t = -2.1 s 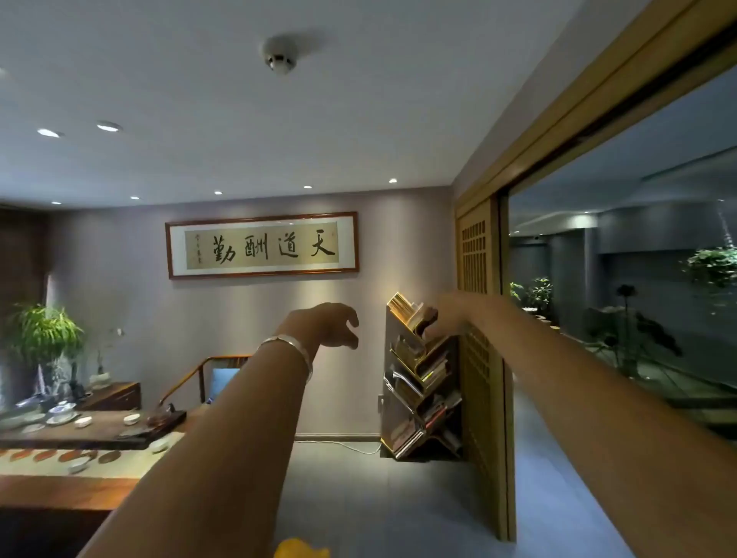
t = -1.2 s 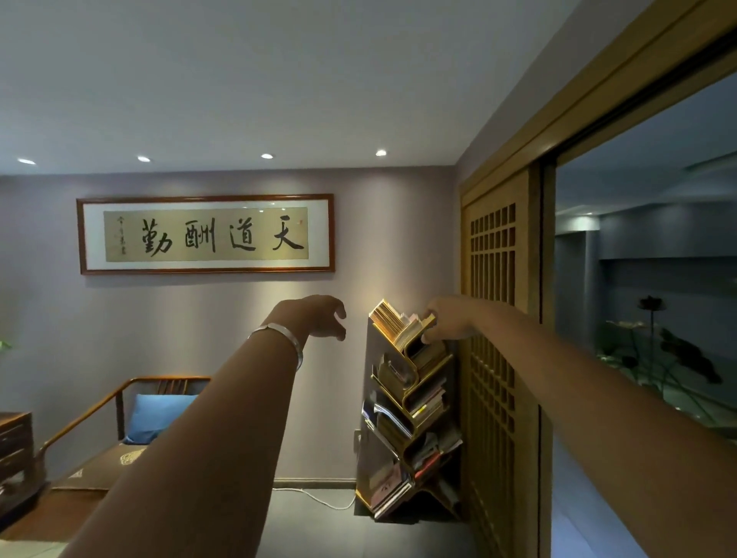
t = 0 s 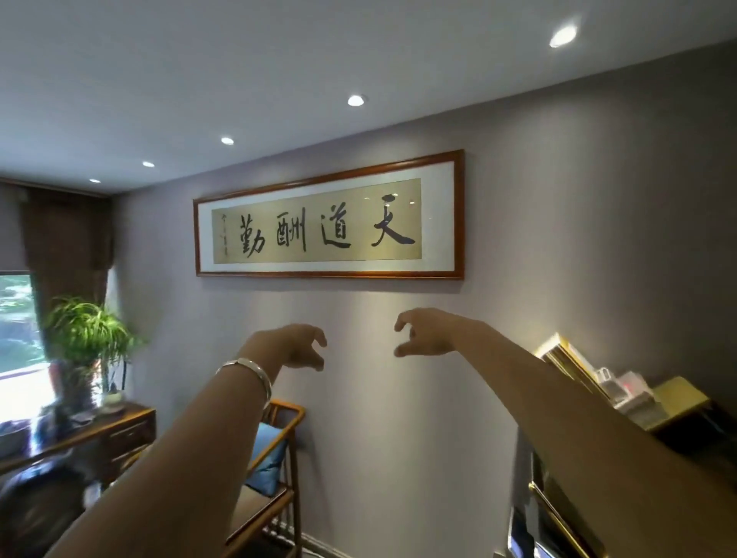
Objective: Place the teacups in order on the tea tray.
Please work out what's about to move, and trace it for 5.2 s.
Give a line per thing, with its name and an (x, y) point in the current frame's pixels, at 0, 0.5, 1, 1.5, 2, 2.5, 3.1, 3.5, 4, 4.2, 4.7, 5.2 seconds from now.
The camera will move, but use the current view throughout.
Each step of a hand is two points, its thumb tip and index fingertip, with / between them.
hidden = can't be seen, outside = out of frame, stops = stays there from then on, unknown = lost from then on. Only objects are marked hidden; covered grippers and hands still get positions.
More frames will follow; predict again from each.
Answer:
left hand: (320, 365)/(322, 343) (225, 305)/(223, 292) (132, 330)/(125, 319) (60, 329)/(48, 322) outside outside outside outside outside outside outside outside
right hand: (393, 352)/(396, 330) (282, 313)/(286, 299) (193, 325)/(192, 315) (119, 320)/(114, 311) (7, 326)/outside outside outside outside outside outside outside outside

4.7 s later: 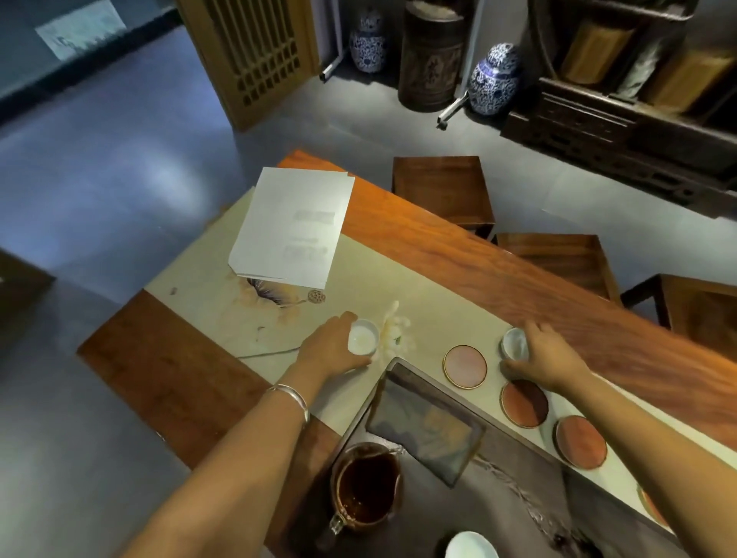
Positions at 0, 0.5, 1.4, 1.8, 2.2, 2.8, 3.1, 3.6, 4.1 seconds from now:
small white teacup: (360, 338) (385, 331) (478, 361) (475, 364) stops
small white teacup: (516, 345) (529, 351) (526, 399) stops
small white teacup: (471, 547) (471, 547) (471, 547) (471, 547) (471, 547) (471, 547) (471, 547) outside outside
left hand: (374, 360)/(356, 324) (398, 349)/(381, 321) (482, 384)/(475, 347) (477, 390)/(472, 350) (478, 394)/(472, 345) (502, 408)/(499, 364) (508, 539)/(493, 476) outside/(464, 532) outside/(477, 534)
right hand: (499, 369)/(522, 340) (511, 371)/(532, 344) (514, 411)/(530, 372) (513, 406)/(528, 369) (509, 411)/(527, 371) (569, 468)/(608, 424) outside/(664, 535) outside outside

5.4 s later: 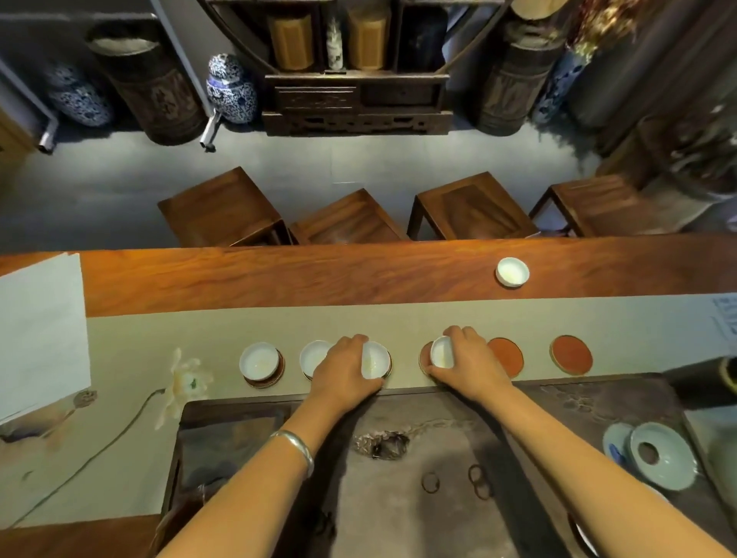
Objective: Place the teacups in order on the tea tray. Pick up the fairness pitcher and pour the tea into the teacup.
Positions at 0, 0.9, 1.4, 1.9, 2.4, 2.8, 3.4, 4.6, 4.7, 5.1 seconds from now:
small white teacup: (512, 273) (512, 273) (512, 273) (512, 273) (512, 272) (506, 273) (503, 342) (505, 348) stops
left hand: (384, 378)/(366, 336) (387, 378)/(372, 340) (395, 361)/(378, 317) (367, 436)/(337, 410) (385, 451)/(348, 435) (382, 450)/(345, 433) (384, 444)/(345, 433) (385, 443)/(346, 432) (386, 443)/(347, 433) (366, 471)/(327, 442)
right hand: (425, 359)/(444, 336) (424, 366)/(439, 338) (433, 357)/(456, 323) (492, 318)/(513, 290) (503, 295)/(525, 267) (496, 292)/(517, 264) (497, 367)/(503, 332) (500, 377)/(500, 332) (498, 372)/(500, 325) (444, 390)/(444, 341)

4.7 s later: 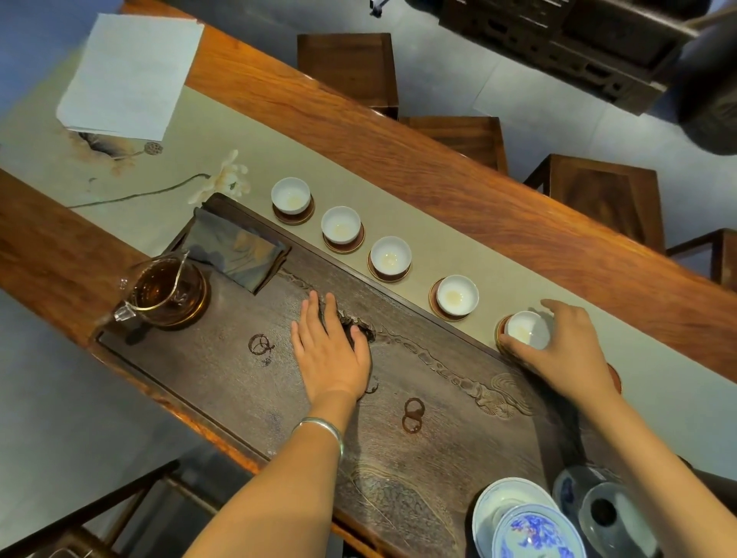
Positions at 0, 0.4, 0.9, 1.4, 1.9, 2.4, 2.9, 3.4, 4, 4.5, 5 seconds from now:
glass fairness pitcher: (167, 291) (167, 291) (167, 291) (175, 292) (176, 287) (197, 214) (226, 201) (241, 188) (240, 195) stops
left hand: (351, 328)/(326, 300) (317, 331)/(301, 288) (102, 328)/(81, 287) (116, 320)/(104, 315) (132, 302)/(128, 313) (138, 211)/(142, 225) (182, 182)/(182, 186) (206, 167)/(208, 167) (200, 172)/(208, 171) (198, 166)/(207, 171) (195, 164)/(208, 170)
right hand: (501, 342)/(539, 304) (430, 309)/(464, 268) (178, 325)/(214, 269) (154, 331)/(192, 267) (142, 317)/(189, 258) (148, 232)/(208, 185) (177, 210)/(238, 181) (193, 184)/(243, 173) (195, 196)/(245, 185) stops

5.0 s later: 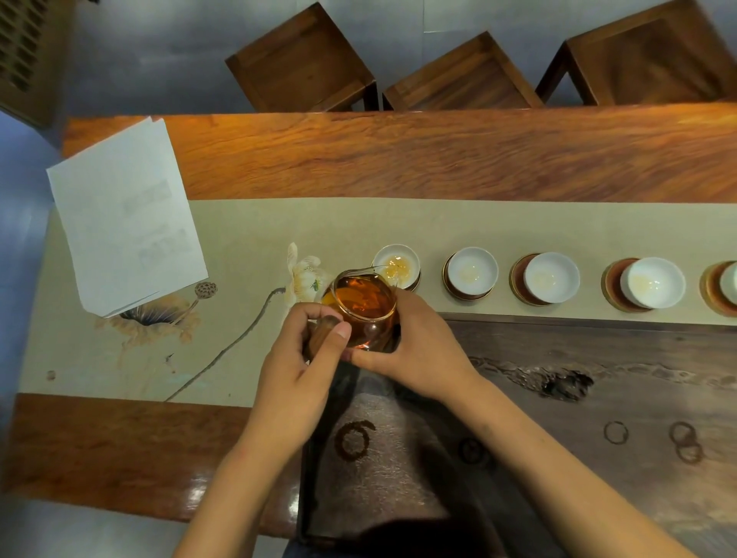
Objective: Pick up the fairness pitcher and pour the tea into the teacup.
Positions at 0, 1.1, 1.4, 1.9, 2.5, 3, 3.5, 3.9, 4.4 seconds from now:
glass fairness pitcher: (362, 308) (359, 308) (359, 307) (359, 308) (358, 309) (355, 312) (352, 314) (368, 316) (431, 340)
left hand: (343, 327)/(346, 317) (342, 325)/(344, 319) (343, 323)/(344, 318) (342, 322)/(342, 317) (342, 322)/(341, 318) (342, 323)/(341, 317) (329, 343)/(338, 344) (343, 353)/(350, 351) (411, 368)/(417, 361)
right hand: (338, 351)/(359, 294) (335, 349)/(357, 289) (337, 348)/(359, 289) (337, 350)/(360, 291) (337, 351)/(357, 294) (336, 350)/(355, 293) (332, 361)/(356, 290) (346, 367)/(376, 287) (404, 388)/(423, 317)

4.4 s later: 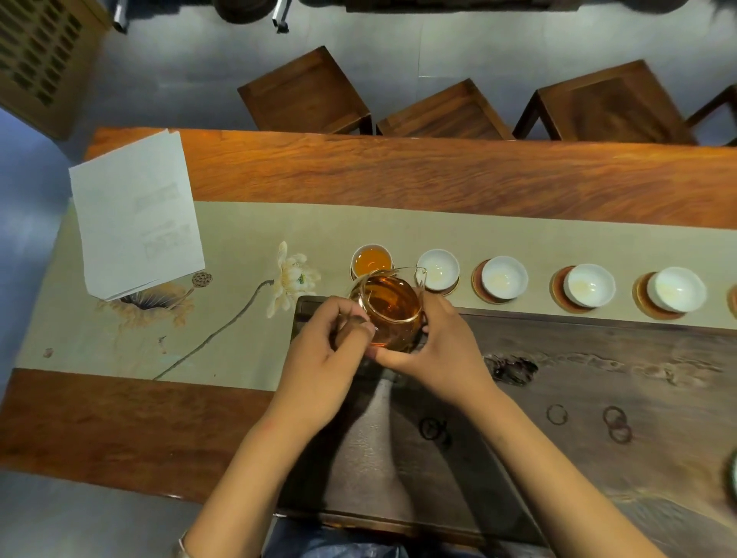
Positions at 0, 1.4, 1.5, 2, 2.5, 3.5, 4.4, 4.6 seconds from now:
glass fairness pitcher: (389, 308) (406, 294) (405, 294) (408, 292) stops
left hand: (369, 325)/(375, 322) (394, 301)/(395, 301) (394, 299)/(395, 300) (396, 296)/(396, 297) (400, 288)/(399, 290) stops
right hand: (366, 349)/(387, 296) (384, 329)/(398, 293) (384, 329)/(398, 292) stops

